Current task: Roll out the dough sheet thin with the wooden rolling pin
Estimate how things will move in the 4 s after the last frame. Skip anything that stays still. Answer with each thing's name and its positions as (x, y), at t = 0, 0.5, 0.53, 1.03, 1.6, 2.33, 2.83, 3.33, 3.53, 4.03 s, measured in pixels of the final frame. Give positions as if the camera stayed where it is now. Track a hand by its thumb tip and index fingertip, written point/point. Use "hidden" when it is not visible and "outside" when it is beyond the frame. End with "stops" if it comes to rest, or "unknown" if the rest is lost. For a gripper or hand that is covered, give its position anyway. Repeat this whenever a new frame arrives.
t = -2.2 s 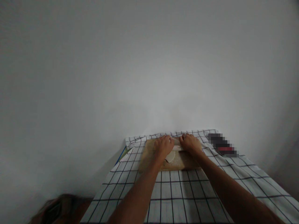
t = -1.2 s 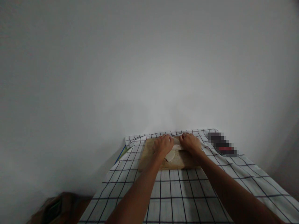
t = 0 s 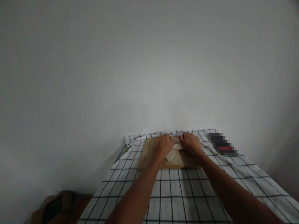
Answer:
wooden rolling pin: (177, 147) (177, 147) (177, 147) (177, 147) (177, 155) (177, 149) (176, 142) (177, 145) (178, 147) (179, 155)
left hand: (171, 138)/(170, 139) (171, 138)/(170, 136) (171, 138)/(171, 136) (171, 140)/(171, 138) (174, 152)/(175, 148) (174, 142)/(174, 140) (174, 130)/(171, 135) (174, 138)/(174, 136) (175, 142)/(175, 139) (180, 159)/(179, 149)
right hand: (182, 135)/(184, 138) (182, 136)/(183, 136) (182, 136)/(183, 137) (181, 137)/(183, 138) (184, 151)/(183, 151) (183, 141)/(183, 143) (181, 130)/(182, 134) (182, 135)/(183, 137) (184, 139)/(184, 141) (187, 152)/(186, 152)

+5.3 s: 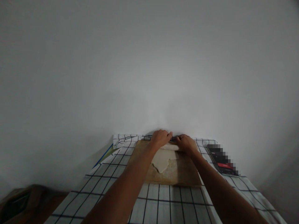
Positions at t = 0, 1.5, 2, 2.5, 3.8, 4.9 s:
wooden rolling pin: (172, 147) (174, 163) (173, 157) (173, 151) (173, 149) (173, 152)
left hand: (173, 133)/(167, 138) (173, 166)/(174, 157) (172, 150)/(171, 148) unknown
right hand: (178, 137)/(178, 140) (181, 163)/(180, 161) (180, 148)/(179, 150) (179, 141)/(179, 144) (181, 140)/(180, 144) (181, 147)/(180, 149)

